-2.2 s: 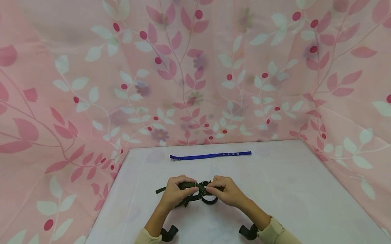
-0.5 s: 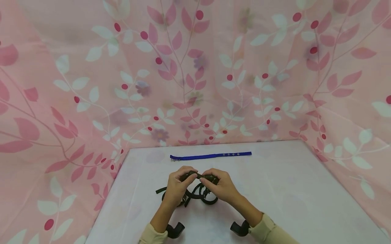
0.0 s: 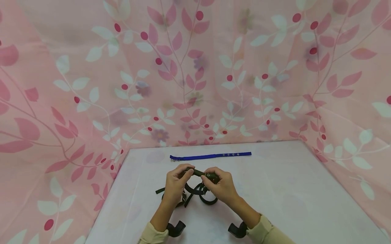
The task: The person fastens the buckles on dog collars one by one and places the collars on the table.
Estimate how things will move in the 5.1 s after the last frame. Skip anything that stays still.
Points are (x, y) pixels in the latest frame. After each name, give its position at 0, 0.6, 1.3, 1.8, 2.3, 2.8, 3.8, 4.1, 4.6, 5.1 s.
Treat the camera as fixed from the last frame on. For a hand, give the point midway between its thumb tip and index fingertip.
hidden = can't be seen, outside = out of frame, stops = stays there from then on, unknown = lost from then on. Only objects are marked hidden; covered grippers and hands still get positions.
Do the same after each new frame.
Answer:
dark green dog collar: (202, 182) (206, 180) (208, 186) (218, 189) (222, 182) (237, 183) (238, 189) stops
left hand: (192, 169) (181, 164) (205, 183) (215, 190) (218, 184) (231, 189) (223, 176) (202, 161) (180, 157) (178, 156)
right hand: (202, 177) (205, 175) (213, 174) (219, 176) (226, 184) (240, 185) (242, 179) (243, 165) (242, 159) (240, 157)

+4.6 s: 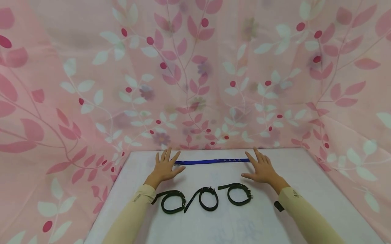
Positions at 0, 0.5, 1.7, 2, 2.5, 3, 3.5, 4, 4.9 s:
blue dog collar: (212, 161) (212, 161) (213, 171) (214, 172) (216, 184) (215, 191) (214, 197) (213, 201) (213, 195)
left hand: (181, 161) (180, 160) (175, 166) (176, 164) (174, 167) (172, 169) (176, 167) (195, 171) (206, 179)
right hand: (244, 165) (242, 163) (247, 164) (251, 161) (248, 166) (247, 171) (237, 174) (222, 181) (212, 183)

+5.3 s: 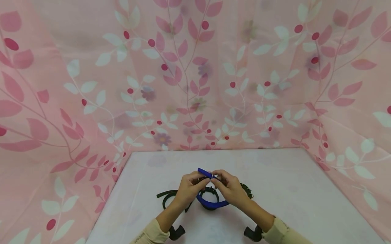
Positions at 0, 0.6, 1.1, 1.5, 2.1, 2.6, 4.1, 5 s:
blue dog collar: (213, 192) (211, 191) (212, 185) (214, 184) (216, 184) (215, 187) (209, 192) (201, 185)
left hand: (209, 179) (204, 172) (183, 157) (174, 155) (195, 170) (210, 185) (208, 189) (198, 179)
right hand: (210, 179) (208, 182) (212, 180) (212, 179) (215, 178) (215, 179) (222, 165) (214, 184)

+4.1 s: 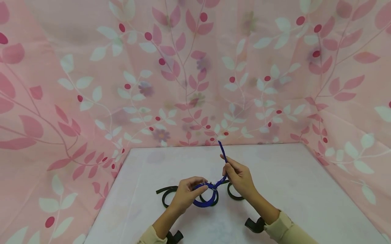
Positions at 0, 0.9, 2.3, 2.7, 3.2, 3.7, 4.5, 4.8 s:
blue dog collar: (208, 189) (200, 182) stops
left hand: (207, 185) (197, 176) (199, 178) (200, 182) (202, 182) (203, 180) (199, 177) (197, 176)
right hand: (221, 162) (213, 181) (207, 181) stops

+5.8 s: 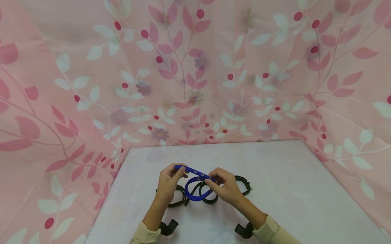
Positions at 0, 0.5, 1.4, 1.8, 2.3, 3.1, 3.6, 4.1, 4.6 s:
blue dog collar: (199, 186) (210, 185) (212, 185) (214, 186) (214, 185) (205, 188) (206, 191) (205, 189) (198, 185)
left hand: (184, 168) (174, 162) (174, 164) (179, 167) (206, 181) (203, 182) (205, 187) (204, 186) (195, 178)
right hand: (206, 181) (207, 181) (209, 180) (210, 179) (212, 175) (207, 178) (205, 168) (211, 166) (212, 169)

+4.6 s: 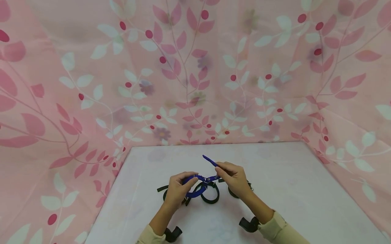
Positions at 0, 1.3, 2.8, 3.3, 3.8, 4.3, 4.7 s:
left hand: (197, 178) (195, 179) (197, 181) (197, 177) (194, 172) stops
right hand: (214, 169) (208, 184) (200, 182) (199, 180) (198, 175) stops

